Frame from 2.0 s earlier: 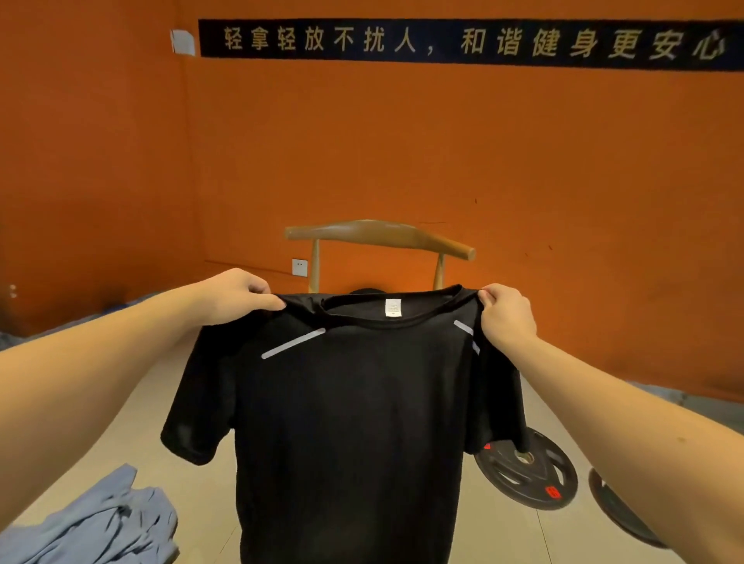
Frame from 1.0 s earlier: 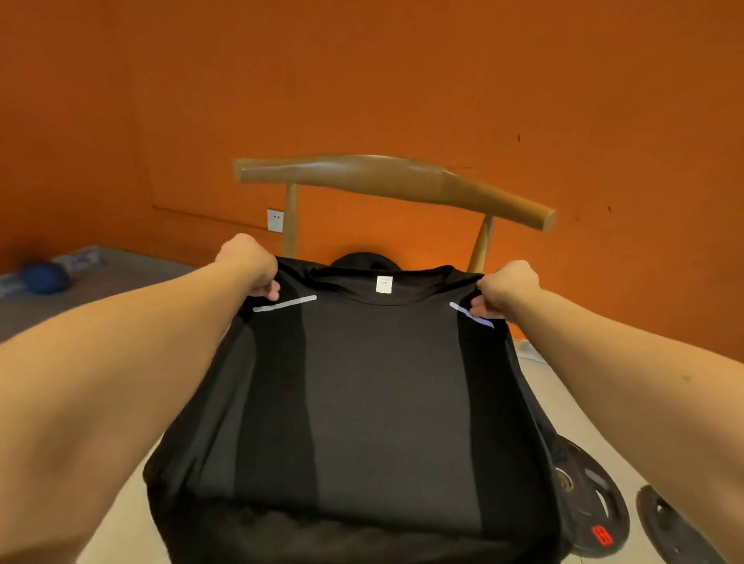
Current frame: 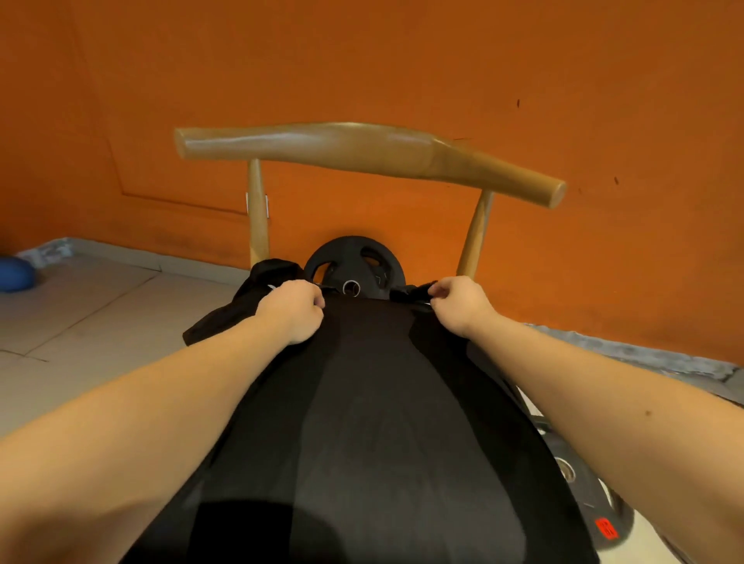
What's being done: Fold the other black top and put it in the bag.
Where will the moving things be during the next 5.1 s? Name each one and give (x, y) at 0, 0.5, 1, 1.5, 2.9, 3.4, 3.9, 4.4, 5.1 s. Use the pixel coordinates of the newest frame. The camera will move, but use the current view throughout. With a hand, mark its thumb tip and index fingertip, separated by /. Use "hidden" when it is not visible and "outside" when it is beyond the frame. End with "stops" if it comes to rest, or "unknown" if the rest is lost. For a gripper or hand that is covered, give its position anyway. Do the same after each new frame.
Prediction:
black T-shirt: (366, 424) (320, 459) (326, 514) (336, 558) (334, 505) (309, 483) (307, 466) (299, 488) (342, 452)
left hand: (312, 306)/(323, 305) (472, 555)/(465, 491) outside/(477, 558) outside outside outside outside (139, 518)/(143, 503) (375, 371)/(375, 338)
right hand: (442, 299)/(431, 294) (573, 495)/(583, 475) outside outside (443, 343)/(424, 313) (394, 357)/(383, 316) (373, 387)/(369, 367) (268, 405)/(269, 398) (471, 366)/(497, 368)

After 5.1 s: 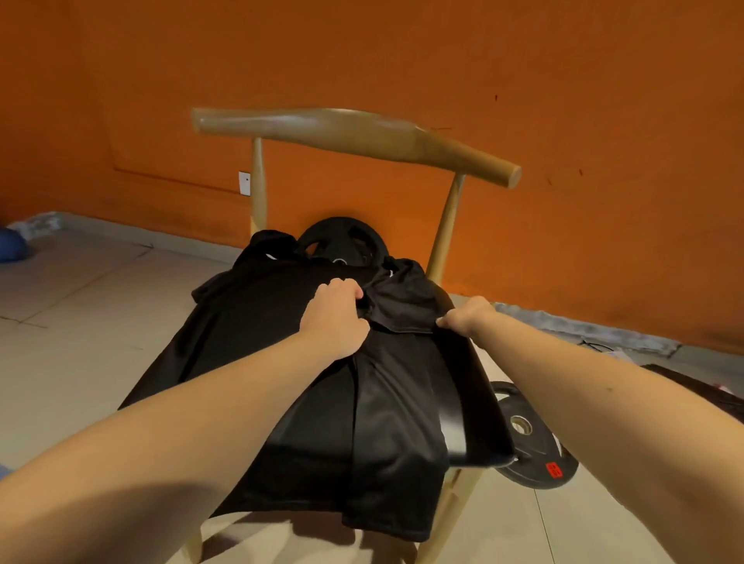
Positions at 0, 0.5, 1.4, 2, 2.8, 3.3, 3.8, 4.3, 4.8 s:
black T-shirt: (331, 390) (336, 367) (337, 342) (335, 343) (324, 375) (285, 392) (257, 429) (267, 428) (318, 386)
left hand: (361, 317)/(361, 293) (384, 284)/(375, 295) (309, 246)/(304, 267) (314, 244)/(298, 273) (224, 304)/(196, 287) (186, 393)/(117, 412) (84, 429)/(89, 459) (127, 491)/(118, 456) (275, 540)/(308, 473)
right hand: (440, 320)/(462, 323) (417, 293)/(428, 294) (371, 257)/(387, 262) (385, 253)/(395, 255) (310, 285)/(307, 278) (171, 327)/(186, 332) (170, 328)/(178, 331) (223, 317)/(214, 310) (347, 321)/(341, 324)

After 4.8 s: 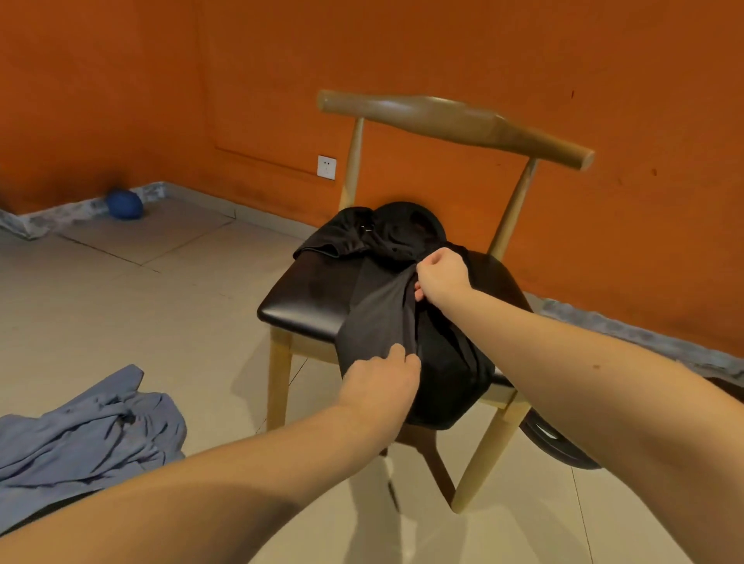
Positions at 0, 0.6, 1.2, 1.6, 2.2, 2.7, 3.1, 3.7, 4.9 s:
black T-shirt: (401, 314) (408, 316) (409, 328) (415, 323) (413, 332) (409, 319) (409, 319) (383, 294) (412, 294)
left hand: (375, 403)/(399, 363) (367, 420)/(364, 422) (339, 437)/(332, 391) (343, 407)/(339, 422) (311, 404)/(297, 435) (296, 424)/(285, 434) (319, 241)/(307, 259) (322, 230)/(310, 231) (384, 213)/(371, 216)
right hand: (429, 267)/(424, 269) (421, 338)/(430, 360) (368, 400)/(364, 402) (377, 381)/(378, 383) (368, 409)/(392, 421) (371, 416)/(398, 444) (382, 266)/(380, 268) (327, 241)/(332, 234) (465, 233)/(465, 238)

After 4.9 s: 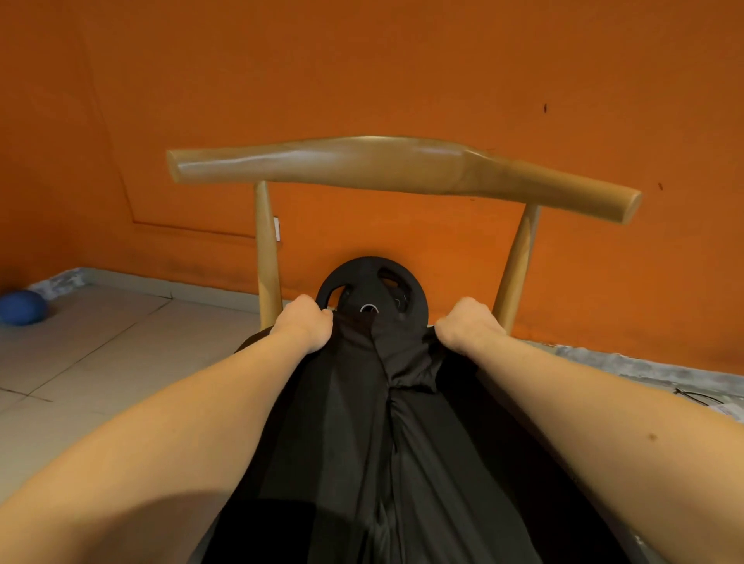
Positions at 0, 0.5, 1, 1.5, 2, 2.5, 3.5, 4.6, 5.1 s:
black T-shirt: (384, 436) (382, 437) (383, 444) (389, 557) outside outside outside (380, 540) (381, 508)
left hand: (326, 307)/(310, 309) (322, 309)/(318, 293) (326, 306)/(325, 292) (360, 536)/(352, 518) outside outside unknown
right hand: (449, 323)/(450, 329) (436, 327)/(429, 318) (424, 312)/(434, 323) (441, 511)/(429, 476) outside outside outside (477, 475)/(481, 474) (445, 391)/(463, 368)

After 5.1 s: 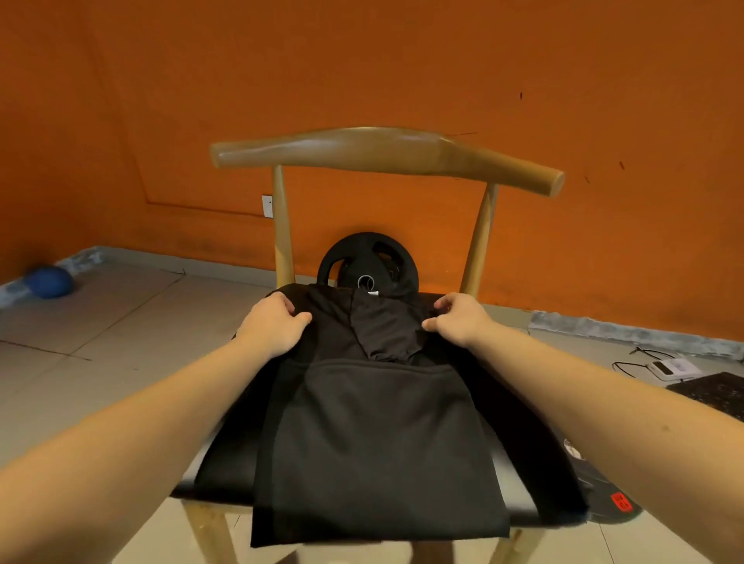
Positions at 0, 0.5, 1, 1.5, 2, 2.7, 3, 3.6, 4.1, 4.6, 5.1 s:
black T-shirt: (374, 407) (370, 403) (374, 371) (382, 436) (383, 438) (381, 423) (376, 425) (361, 438) outside hidden hidden
left hand: (310, 312)/(293, 314) (332, 285)/(314, 283) (322, 265)/(308, 234) (313, 487)/(302, 450) (288, 499)/(301, 499) (373, 450)/(349, 385) (298, 375)/(241, 371) (286, 420)/(273, 422) outside unknown
right hand: (421, 324)/(436, 310) (392, 301)/(408, 288) (420, 267)/(429, 249) (452, 471)/(437, 408) (489, 508)/(465, 495) (416, 417)/(437, 378) (449, 388)/(460, 390) (423, 386)/(430, 355) outside unknown

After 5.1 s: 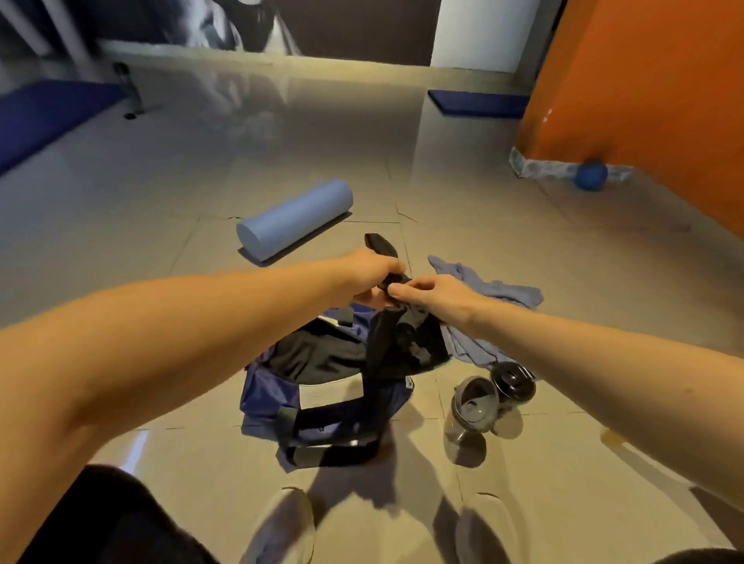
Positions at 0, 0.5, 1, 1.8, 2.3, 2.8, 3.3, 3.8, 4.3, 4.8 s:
black T-shirt: (405, 326) (339, 341) (326, 345) (310, 343) (315, 352) (317, 351) (315, 355) (315, 359) (325, 363) (325, 363)
navy duffel bag: (325, 390) (321, 376) (324, 366) (324, 368) (324, 368) (324, 368) (324, 371) (325, 377) (322, 383) (322, 383)
left hand: (402, 265)/(398, 276) (289, 307)/(288, 301) (303, 288)/(299, 290) (309, 346)/(296, 330) (280, 361)/(279, 344) (301, 369)/(286, 373) (292, 303)/(286, 304) (329, 306)/(327, 302) (329, 322)/(320, 321) (463, 302)/(447, 304)
right hand: (387, 286)/(396, 299) (345, 337)/(346, 341) (333, 340)/(337, 342) (312, 349)/(317, 327) (353, 361)/(340, 329) (318, 366)/(340, 379) (291, 362)/(285, 340) (322, 365)/(325, 342) (385, 353)/(386, 348) (545, 302)/(548, 302)

